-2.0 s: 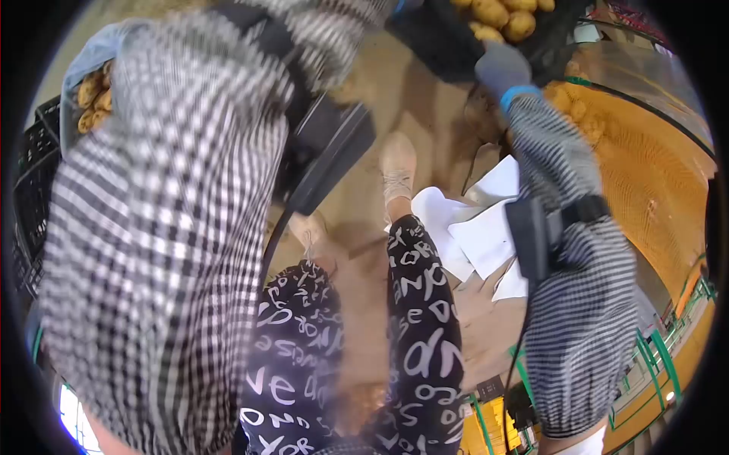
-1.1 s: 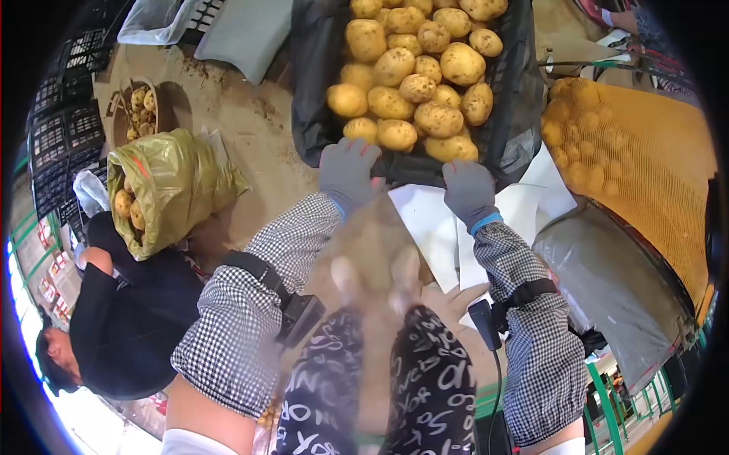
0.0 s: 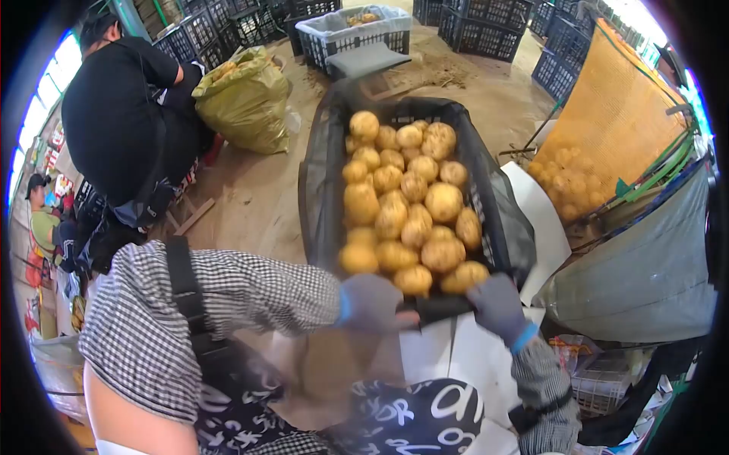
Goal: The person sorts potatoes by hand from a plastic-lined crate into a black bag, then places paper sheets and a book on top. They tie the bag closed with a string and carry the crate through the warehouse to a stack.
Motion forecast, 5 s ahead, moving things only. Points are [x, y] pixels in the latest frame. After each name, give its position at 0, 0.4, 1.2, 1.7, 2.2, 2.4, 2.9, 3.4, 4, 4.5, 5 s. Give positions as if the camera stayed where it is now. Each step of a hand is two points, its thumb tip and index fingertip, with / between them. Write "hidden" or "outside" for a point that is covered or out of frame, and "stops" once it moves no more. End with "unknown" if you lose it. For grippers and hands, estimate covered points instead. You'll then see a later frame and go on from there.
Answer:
black plastic crate of potatoes: [410, 205] [398, 263] stops
black mesh liner bag: [410, 207] [399, 267] stops
round yellow potato: [364, 125] [320, 168] [289, 133] hidden hidden hidden hidden hidden hidden hidden hidden
large speckled potato: [439, 140] [439, 140] [439, 140] [392, 164] [411, 164] [414, 169] [385, 144] [427, 176] stops
left hand: [410, 312]/[383, 303] [328, 209]/[336, 202] [290, 155]/[286, 120] [337, 185]/[350, 179] [329, 185]/[344, 179] [324, 176]/[337, 167] [352, 183]/[358, 177] [364, 182]/[382, 165] [326, 252]/[339, 238] [341, 346]/[369, 330] [409, 213]/[419, 187]
right hand: [476, 305]/[476, 300] [360, 200]/[372, 171] [333, 204]/[331, 175] [406, 157]/[414, 155] [405, 155]/[422, 154] [407, 157]/[426, 157] [376, 158]/[392, 131] [422, 167]/[422, 155] [523, 281]/[521, 266] [407, 356]/[414, 326] [439, 350]/[450, 327]

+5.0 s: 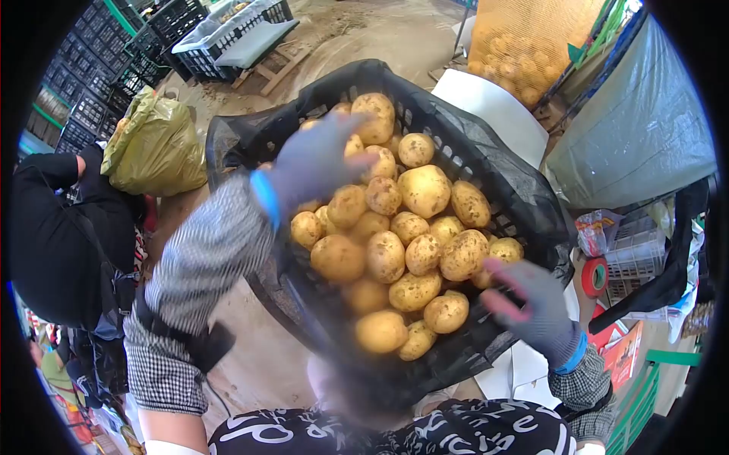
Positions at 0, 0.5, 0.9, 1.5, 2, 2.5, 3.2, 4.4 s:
large white paper sheet: [547, 332] [547, 332] [547, 332] [528, 327] [575, 298] [597, 321] stops
white paper sheet: hidden [557, 405] [557, 405] [557, 405] [557, 405] [557, 396] [623, 421] [562, 307]
left hand: [378, 160]/[373, 125] [378, 119]/[374, 87] [356, 132]/[364, 106] [362, 137]/[378, 111] [401, 153]/[429, 133] [438, 139]/[449, 123] [640, 386]/[629, 382] [531, 330]/[549, 327]
right hand: [494, 302]/[493, 270] [592, 365]/[598, 356] [512, 411]/[532, 404] [506, 397]/[519, 396] [525, 328]/[532, 326] [513, 424]/[511, 423] [602, 431]/[608, 418] [600, 430]/[605, 427]

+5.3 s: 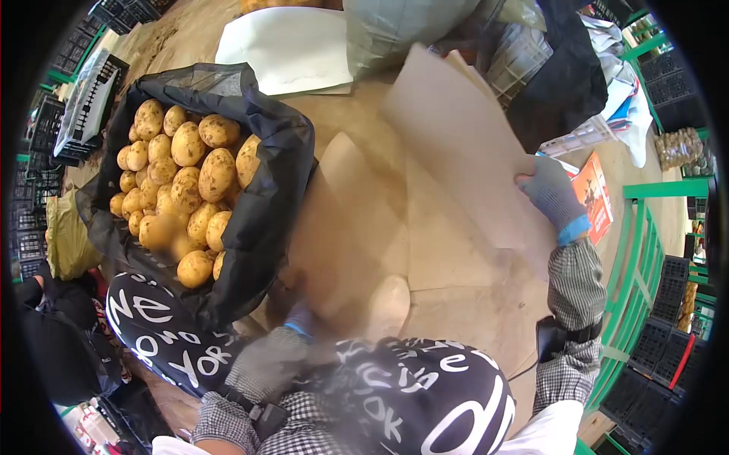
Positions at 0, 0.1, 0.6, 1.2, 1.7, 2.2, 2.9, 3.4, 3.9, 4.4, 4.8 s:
large white paper sheet: [473, 159] [492, 144] [445, 212] [445, 212] [427, 136] [402, 117] [584, 93] [556, 210] [572, 207] [585, 304] [566, 274]
white paper sheet: [473, 159] [492, 144] [466, 218] [466, 218] [450, 124] [425, 104] [581, 112] [555, 210] [570, 207] [584, 304] [564, 275]
brown paper sheet: [347, 233] [347, 233] [316, 133] [453, 216] [459, 222] [441, 212] [530, 207] [525, 225] [549, 228] [583, 305] [562, 292]
left hand: [310, 275]/[297, 271] [324, 268]/[316, 259] [305, 194]/[322, 132] [405, 214]/[389, 203] [415, 197]/[400, 196] [364, 233]/[373, 223] [408, 147]/[432, 132] [459, 169]/[468, 142] [474, 201]/[482, 170] [428, 240]/[424, 238] [454, 239]/[452, 237]
right hand: [527, 179]/[523, 165] [547, 186]/[542, 172] [467, 246]/[454, 228] [492, 277]/[507, 272] [504, 234]/[511, 222] [503, 262]/[509, 246] [540, 293]/[544, 290] [540, 274]/[558, 256] [568, 273]/[557, 264] [595, 359]/[597, 347] [597, 326]/[596, 314]

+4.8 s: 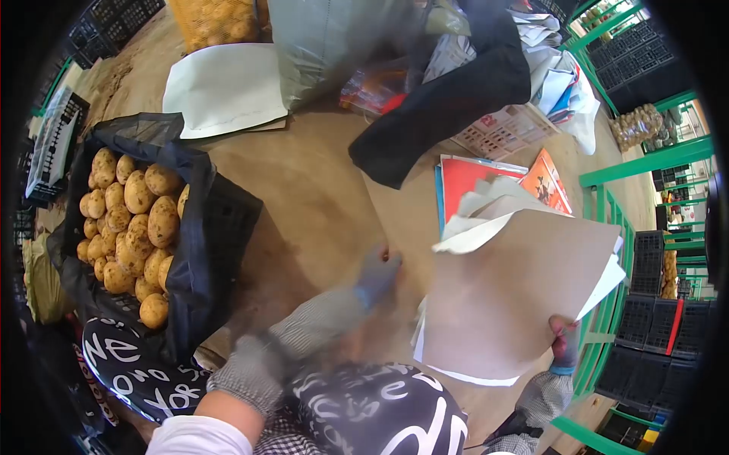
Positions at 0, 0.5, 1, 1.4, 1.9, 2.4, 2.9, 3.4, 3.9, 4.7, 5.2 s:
large white paper sheet: [513, 279] [366, 240] [421, 240] [466, 261] [327, 164] hidden hidden hidden hidden hidden hidden
white paper sheet: [513, 279] [367, 240] [425, 240] [477, 259] [331, 164] hidden hidden hidden hidden hidden hidden
brown paper sheet: [513, 296] [363, 235] [396, 244] [415, 280] [326, 177] [272, 182] [272, 182] hidden hidden hidden hidden
curled white paper sheet: [224, 91] [224, 91] [224, 91] [224, 91] [224, 91] [221, 90] [190, 67] [317, 183] [360, 162] [313, 180] [313, 180]
red-orange book cover sheet: [547, 182] [547, 182] [547, 182] [547, 182] [547, 182] [547, 182] [547, 182] [547, 182] [547, 182] [536, 203] outside
left hand: [394, 259]/[393, 258] [326, 258]/[338, 249] [381, 301]/[387, 273] [368, 273]/[362, 237] [338, 238]/[342, 239] [339, 247]/[353, 257] [342, 249]/[357, 258] [342, 276]/[351, 264] [335, 199]/[340, 202] [304, 248]/[300, 242] [121, 275]/[111, 246]
right hand: [561, 322]/[559, 309] [419, 213]/[420, 209] [453, 242]/[451, 229] [492, 246]/[491, 231] [417, 154]/[419, 136] [277, 129]/[262, 108] [245, 48]/[240, 43] [403, 276]/[391, 254] [413, 249]/[415, 228] [537, 208]/[548, 204] outside

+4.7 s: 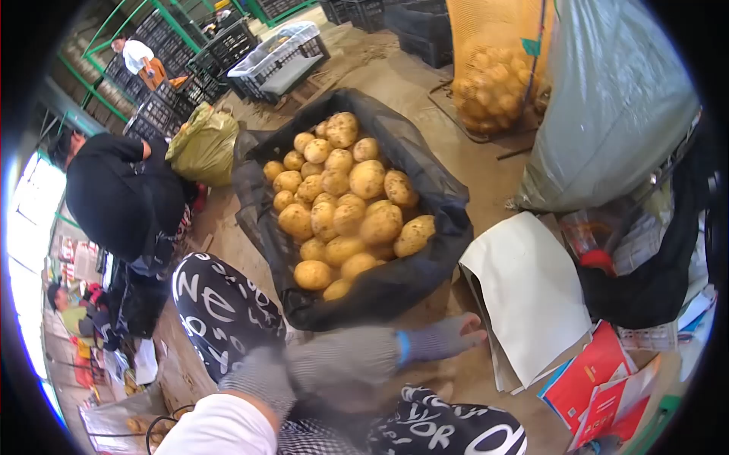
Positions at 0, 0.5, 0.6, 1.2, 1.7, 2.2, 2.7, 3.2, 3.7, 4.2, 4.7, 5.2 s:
black mesh liner bag: [351, 210] [351, 210] [351, 210] [351, 210] [351, 210] [351, 210] [351, 210] [351, 210] [351, 210] [361, 220] [366, 223] [369, 236]
red-orange book cover sheet: [624, 404] [530, 68] [233, 45] [263, 178] [276, 158] [301, 162] [263, 85] [313, 174] [308, 191] [277, 187] [288, 182] [198, 187]
red-orange book cover sheet: hidden [651, 125] [316, 17] [287, 151] [282, 205] [270, 139] [403, 140] [598, 446] [579, 396] [540, 373] stops
left hand: [483, 339]/[475, 328] [311, 229]/[319, 201] [311, 229]/[319, 202] [268, 182]/[268, 155] [278, 206]/[286, 181] [262, 182]/[275, 171] [188, 140]/[189, 126] [261, 222]/[275, 197] [275, 270]/[305, 243] [251, 266]/[315, 238] [351, 279]/[379, 250] [325, 297]/[353, 257]
right hand: [621, 408]/[630, 409] [668, 274]/[692, 229] [435, 149]/[410, 94] [320, 286]/[297, 267] [324, 210]/[329, 201] [368, 163]/[359, 203] [513, 197]/[511, 184] outside [550, 385]/[560, 374] [481, 220]/[483, 216] [446, 286]/[442, 267] [360, 330]/[363, 343]

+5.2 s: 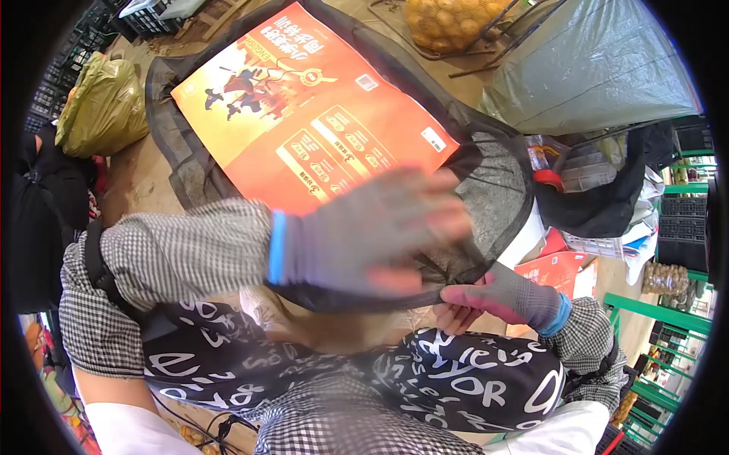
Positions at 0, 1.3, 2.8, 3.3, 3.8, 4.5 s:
black mesh liner bag: [347, 165] [332, 140] [331, 146] [326, 147] [325, 123] [315, 129]
left hand: [416, 267]/[458, 214] [173, 74]/[178, 61] [266, 33]/[267, 45] [239, 101]/[257, 98] [322, 186]/[327, 164] [249, 181]/[263, 156]
right hand: [445, 288]/[433, 298] outside/[337, 4] [221, 67]/[228, 80] [326, 220]/[350, 235] [205, 78]/[214, 66] [287, 101]/[287, 114]

